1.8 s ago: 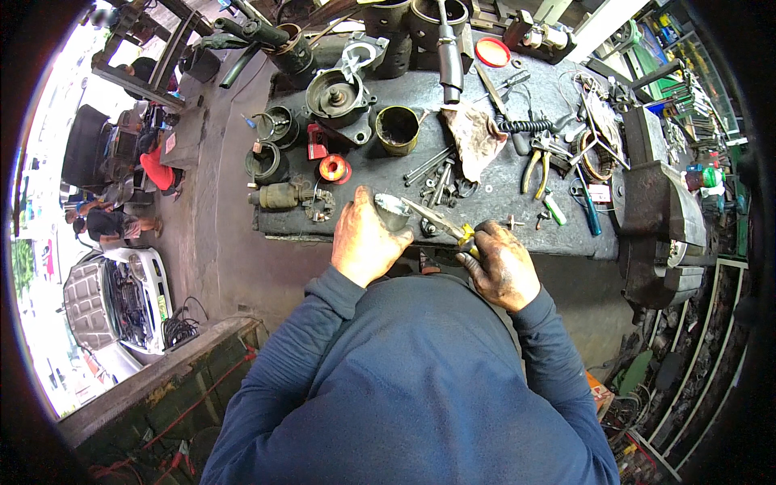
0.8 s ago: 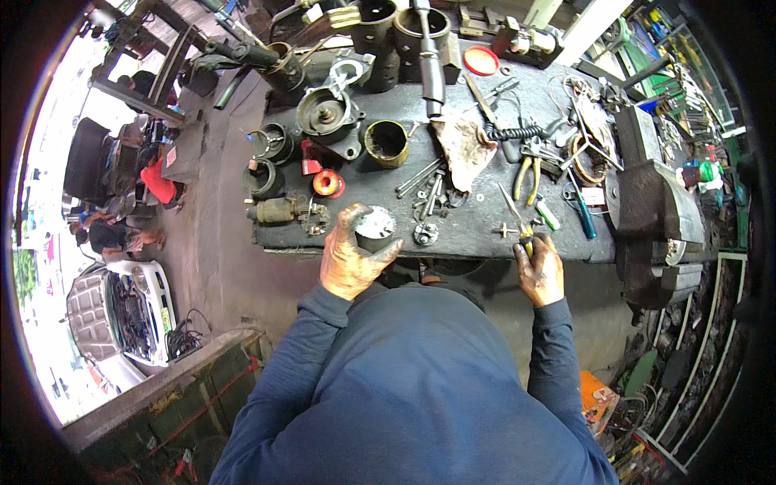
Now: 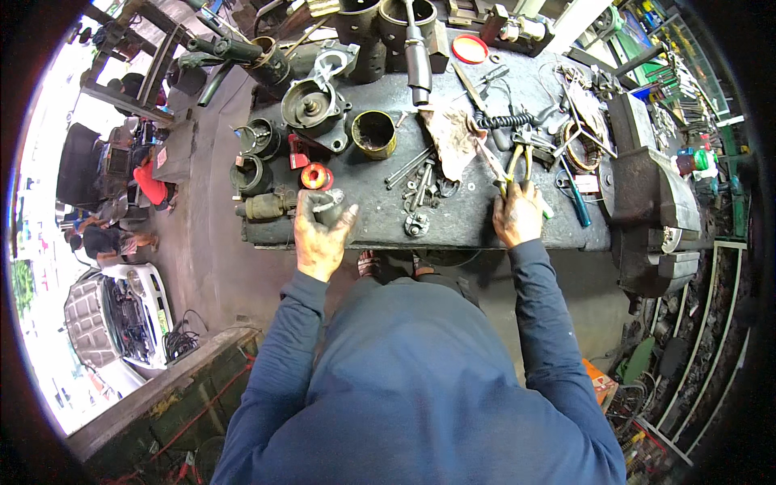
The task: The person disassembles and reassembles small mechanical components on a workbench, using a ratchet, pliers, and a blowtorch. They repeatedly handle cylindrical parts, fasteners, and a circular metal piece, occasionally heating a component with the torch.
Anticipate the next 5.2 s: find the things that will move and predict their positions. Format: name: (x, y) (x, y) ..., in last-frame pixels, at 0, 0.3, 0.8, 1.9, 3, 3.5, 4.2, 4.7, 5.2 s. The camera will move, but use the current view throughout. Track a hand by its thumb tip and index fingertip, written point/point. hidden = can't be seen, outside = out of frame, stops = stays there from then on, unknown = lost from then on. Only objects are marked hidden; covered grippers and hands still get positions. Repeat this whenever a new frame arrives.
metal cylindrical solenoid with white top: (325, 207) (346, 213) (359, 217) (365, 199) (356, 151) (350, 148) (351, 147) (353, 150) (349, 154)
large soldering iron: (417, 61) (417, 61) (418, 45) (506, 222) (436, 198) (427, 192) stops
left hand: (354, 205)/(331, 197) (373, 223)/(346, 205) (377, 229)/(341, 182) (386, 208)/(352, 171) (368, 178)/(344, 128) (359, 176)/(333, 126) (359, 175)/(331, 123) (362, 177)/(334, 128) (361, 181)/(335, 134)
right hand: (498, 200)/(509, 192) (487, 162)/(495, 151) (412, 55)/(417, 70) (497, 285)/(505, 273) (453, 252)/(459, 233) (451, 250)/(456, 226) (447, 251)/(453, 231) (448, 251)/(454, 237) (447, 250)/(453, 240)

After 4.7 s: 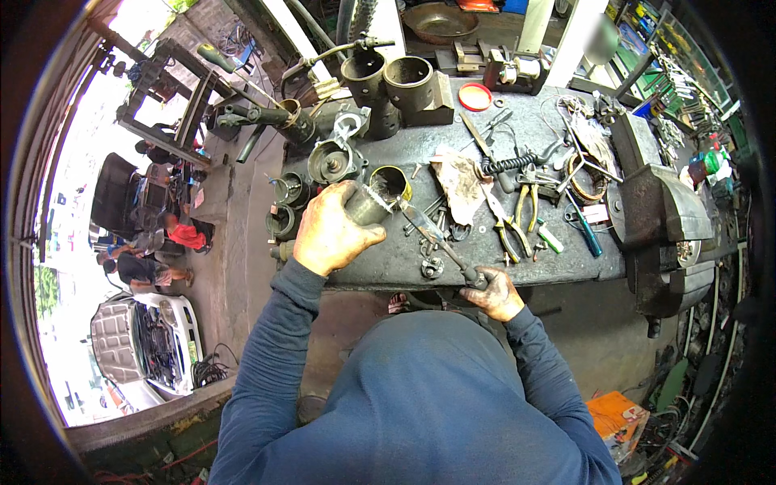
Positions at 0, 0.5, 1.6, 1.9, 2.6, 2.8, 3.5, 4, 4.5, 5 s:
metal cylindrical solenoid with white top: (369, 206) (366, 210) (364, 224) (364, 225) (366, 230) (365, 226) (374, 230) (376, 239) (376, 241) (382, 256)
large soldering iron: (441, 242) (437, 245) (433, 246) (433, 247) (433, 243) (440, 244) (448, 253) (443, 260) (442, 262) (448, 274)
left hand: (376, 230)/(352, 187) (376, 233)/(353, 192) (364, 236)/(369, 225) (365, 239)/(371, 227) (366, 245)/(371, 234) (367, 242)/(369, 230) (385, 244)/(370, 213) (386, 253)/(374, 221) (382, 255)/(371, 226) (392, 268)/(378, 238)
right hand: (462, 294)/(468, 282) (461, 294)/(468, 284) (458, 294)/(464, 283) (459, 297)/(462, 278) (458, 291)/(467, 282) (462, 294)/(469, 281) (470, 303)/(477, 288) (471, 304)/(480, 294) (469, 305)/(480, 297) (481, 313)/(484, 299)

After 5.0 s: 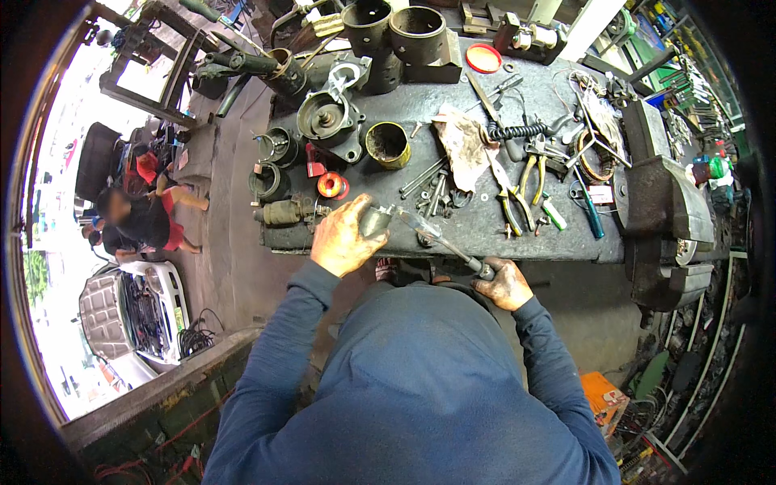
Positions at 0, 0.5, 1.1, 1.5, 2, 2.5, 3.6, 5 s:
metal cylindrical solenoid with white top: (375, 221) (364, 213) (337, 208) (325, 214) (351, 203) (378, 207) (355, 211) (352, 209)
needle-nose pliers with yellow-black handles: (507, 189) (507, 189) (507, 189) (507, 189) (507, 189) (503, 188) (430, 221) (436, 218)
large soldering iron: (445, 242) (483, 213) (480, 73) (417, 61) (430, 77) stops
left hand: (385, 234)/(370, 200) (379, 222)/(359, 193) (365, 216)/(345, 195) (364, 216)/(337, 197) (377, 221)/(361, 201) (391, 223)/(373, 203) (386, 223)/(362, 204) (384, 221)/(359, 202)
right hand: (477, 285)/(480, 270) (489, 264)/(495, 254) (480, 112)/(481, 120) (424, 58)/(421, 72) (529, 176)/(534, 164) (496, 217)/(517, 195) (460, 252)/(465, 231) (460, 256)/(470, 234)

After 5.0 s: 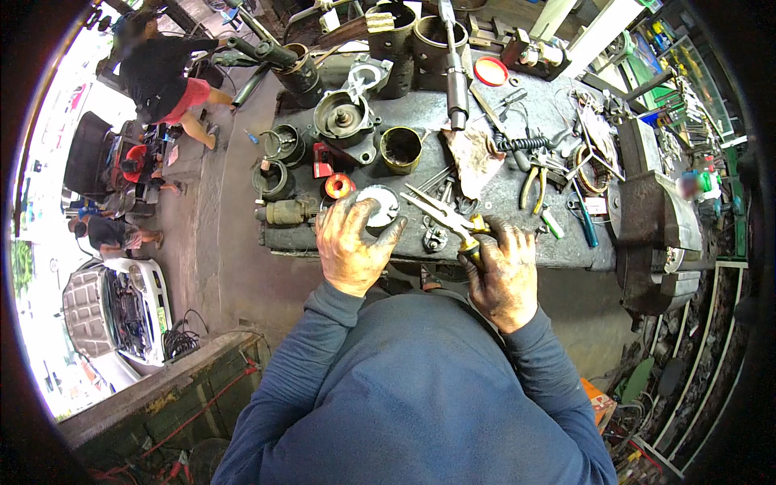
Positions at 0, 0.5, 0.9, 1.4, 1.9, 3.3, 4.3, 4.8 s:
metal cylindrical solenoid with white top: (376, 209) (383, 223) (390, 226) stops
needle-nose pliers with yellow-black handles: (456, 222) (535, 222) (544, 207) (540, 216) stops
left hand: (398, 224)/(376, 203) (397, 238)/(364, 201) (397, 243)/(366, 196) (390, 255)/(358, 210) (369, 258)/(356, 234) (378, 244)/(372, 232) (380, 229)/(377, 236) (385, 231)/(382, 241)
right hand: (470, 261)/(481, 240) (526, 247)/(536, 237) (537, 231)/(550, 222) (471, 206)/(482, 204) (444, 229)/(447, 225) (420, 233)/(407, 225) (424, 231)/(426, 232) (419, 228)/(425, 234)

